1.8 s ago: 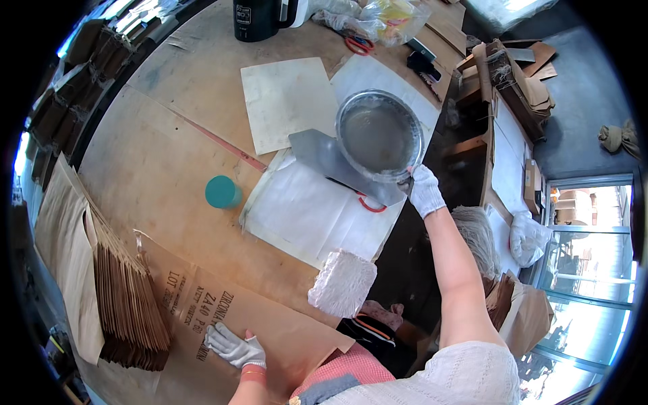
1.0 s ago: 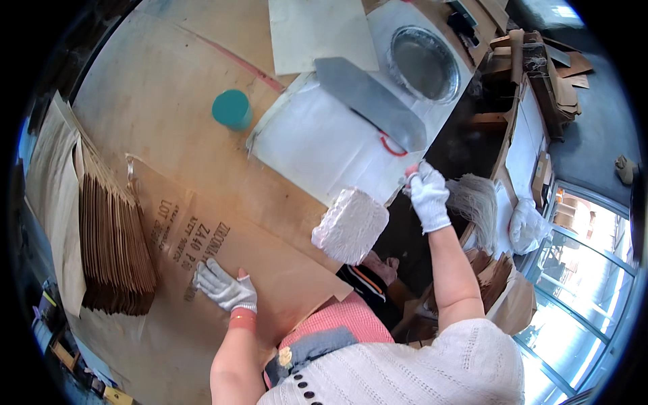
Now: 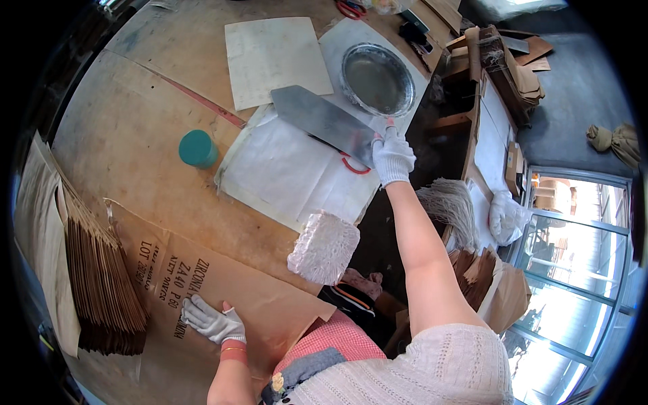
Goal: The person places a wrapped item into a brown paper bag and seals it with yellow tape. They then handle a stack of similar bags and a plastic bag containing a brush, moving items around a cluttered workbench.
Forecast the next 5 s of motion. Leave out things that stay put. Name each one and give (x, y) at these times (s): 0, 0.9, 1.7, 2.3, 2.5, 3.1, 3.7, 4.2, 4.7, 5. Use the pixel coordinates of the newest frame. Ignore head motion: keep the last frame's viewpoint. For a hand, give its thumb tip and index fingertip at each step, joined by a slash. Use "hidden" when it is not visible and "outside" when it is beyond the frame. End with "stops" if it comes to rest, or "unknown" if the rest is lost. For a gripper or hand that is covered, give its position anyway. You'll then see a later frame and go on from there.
plastic-wrapped white block: (323, 248) (323, 248) (323, 248) (323, 234) (318, 236) (330, 235) (343, 201) (353, 195) stops
left hand: (221, 304)/(193, 296) (223, 305)/(192, 297) (220, 302)/(191, 296) (235, 306)/(200, 293) (237, 309)/(198, 294) (348, 274)/(306, 261) (274, 274)/(259, 248) (209, 284)/(176, 281) (211, 285)/(176, 280) (185, 292)/(156, 285)
right hand: (378, 137)/(390, 120) (317, 124)/(337, 105) (397, 186)/(326, 180) (301, 284)/(303, 239) (315, 247)/(344, 200) (354, 210)/(350, 206) (327, 201)/(330, 177) (204, 191)/(194, 173) (188, 203)/(190, 177) (149, 223)/(159, 207)

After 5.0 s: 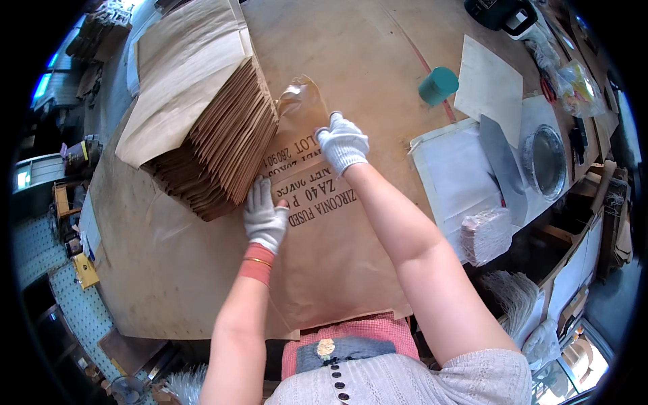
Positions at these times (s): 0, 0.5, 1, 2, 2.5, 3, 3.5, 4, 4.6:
printed brown paper bag: (324, 225) (308, 230) (307, 233) (296, 229) (299, 235) (296, 253) (315, 238) (333, 218) (333, 218)
stack of brown paper bags: (202, 111) (202, 111) (201, 132) (159, 120) (165, 130) (189, 97) stops
left hand: (290, 208)/(270, 182) (218, 226)/(212, 217) (181, 206)/(196, 183) (141, 182)/(130, 168) (132, 180)/(135, 169) (252, 294)/(228, 271) (277, 329)/(269, 313) (307, 258)/(287, 226) (330, 216)/(311, 182)
right hand: (317, 130)/(333, 126) (319, 132)/(331, 129) (326, 127)/(337, 122) (330, 115)/(333, 104) (336, 114)/(338, 109) (341, 280)/(332, 252) (363, 308)/(354, 286) (364, 315)/(347, 286) (326, 134)/(335, 99)

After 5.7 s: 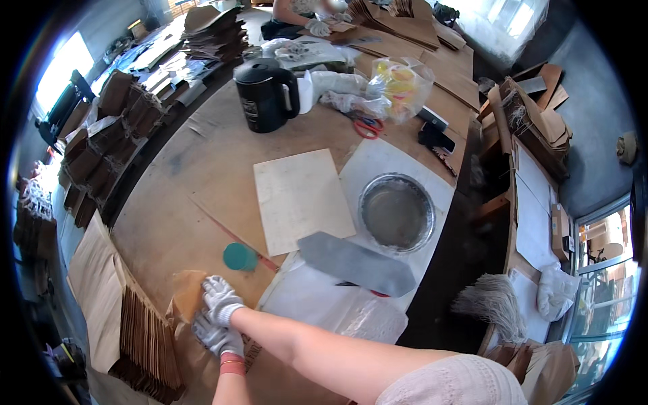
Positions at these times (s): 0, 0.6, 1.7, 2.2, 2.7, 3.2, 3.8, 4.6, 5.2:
yellow tape roll: hidden hidden hidden hidden (395, 79) (454, 99) (536, 184) (549, 288) (509, 350)
left hand: (229, 311)/(212, 302) (235, 319)/(211, 311) (473, 256)/(468, 243) (472, 201)/(461, 194) (482, 216)/(468, 212) (490, 172)/(481, 162) (552, 190)/(533, 189) (563, 278)/(568, 300) (528, 336)/(503, 358)
right hand: (207, 312)/(206, 292) (422, 341)/(426, 335) (507, 225)/(508, 227) (483, 167)/(484, 170) (409, 93)/(405, 92) (464, 95)/(458, 95) (528, 161)/(523, 166) (545, 274)/(539, 280) (520, 308)/(513, 316)

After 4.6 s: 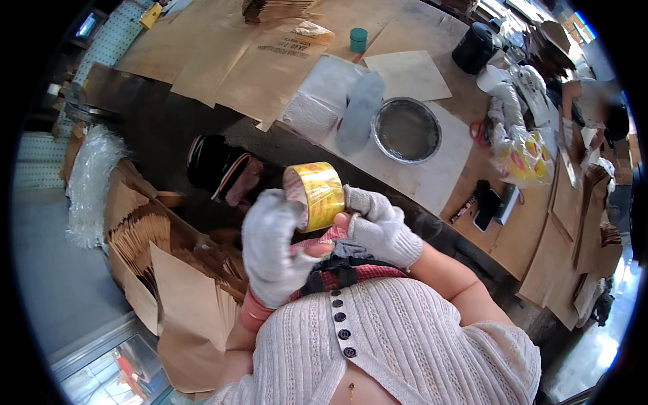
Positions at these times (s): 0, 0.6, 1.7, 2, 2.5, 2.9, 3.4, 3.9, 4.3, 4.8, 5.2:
yellow tape roll: (314, 196) (264, 149) (221, 120) (227, 119) (236, 113) (244, 110) (254, 109) (254, 116) (247, 113) (253, 65) (295, 63)
left hand: (318, 236)/(286, 200) (267, 176)/(258, 148) (223, 151)/(213, 124) (229, 152)/(220, 124) (243, 143)/(234, 115) (251, 140)/(244, 112) (256, 139)/(257, 116) (258, 141)/(258, 122) (240, 138)/(243, 123) (240, 82)/(246, 72) (268, 58)/(277, 46)
right hand: (332, 220)/(327, 209) (304, 160)/(301, 138) (240, 130)/(246, 133) (245, 130)/(252, 134) (262, 128)/(262, 131) (270, 123)/(269, 127) (290, 115)/(279, 125) (284, 119)/(280, 126) (276, 116)/(269, 124) (262, 69)/(259, 76) (293, 69)/(296, 72)

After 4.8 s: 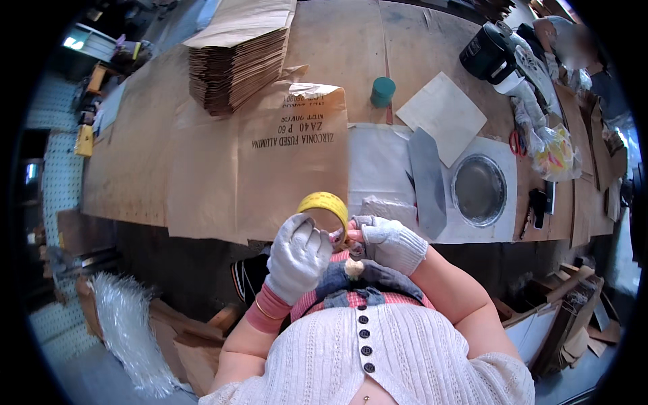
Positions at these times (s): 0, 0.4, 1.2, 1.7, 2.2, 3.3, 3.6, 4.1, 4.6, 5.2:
yellow tape roll: (323, 218) (333, 158) (323, 137) (324, 81) (328, 85) (336, 76) (339, 89) (343, 99) (344, 113) (347, 112)
left hand: (321, 249)/(324, 236) (288, 161)/(291, 140) (333, 89)/(337, 74) (333, 78)/(337, 78) (336, 82)/(345, 75) (344, 75)/(343, 78) (347, 72)/(343, 75) (347, 71)/(343, 74) stops
right hand: (350, 225)/(345, 231) (345, 174)/(348, 175) (341, 139)/(342, 140) (340, 83)/(340, 85) (335, 78)/(335, 78) (335, 83)/(347, 85) (341, 94)/(351, 98) (343, 106)/(352, 112) (345, 112)/(353, 121) (349, 108)/(356, 120)

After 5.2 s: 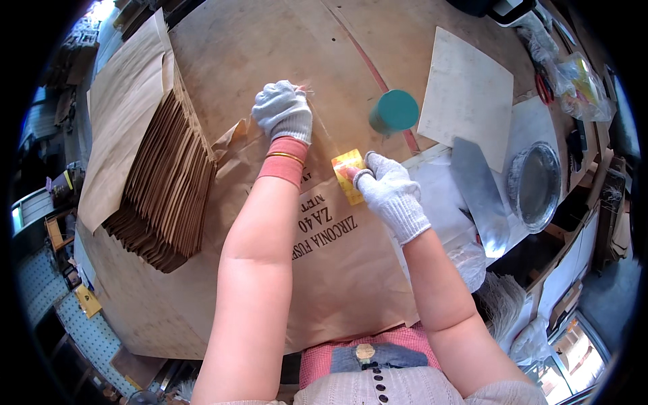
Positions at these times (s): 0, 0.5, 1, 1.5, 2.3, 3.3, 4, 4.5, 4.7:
yellow tape roll: (350, 176) (346, 177) (347, 179) (350, 245) (372, 240) (419, 313) (419, 324) (410, 308) (409, 308)
left hand: (298, 87)/(287, 92) (289, 81)/(271, 69) (326, 137)/(323, 98) (332, 135)/(322, 94) (330, 134)/(323, 94) (324, 137)/(314, 93) (301, 113)/(303, 79) (317, 135)/(321, 97) (397, 261)/(399, 228)
right hand: (348, 168)/(366, 175) (349, 168)/(356, 170) (347, 189)/(352, 184) (387, 281)/(394, 263) (365, 255)/(377, 241) (416, 326)/(425, 317) (419, 336)/(425, 332) (410, 319)/(415, 314) (409, 318)/(413, 311)

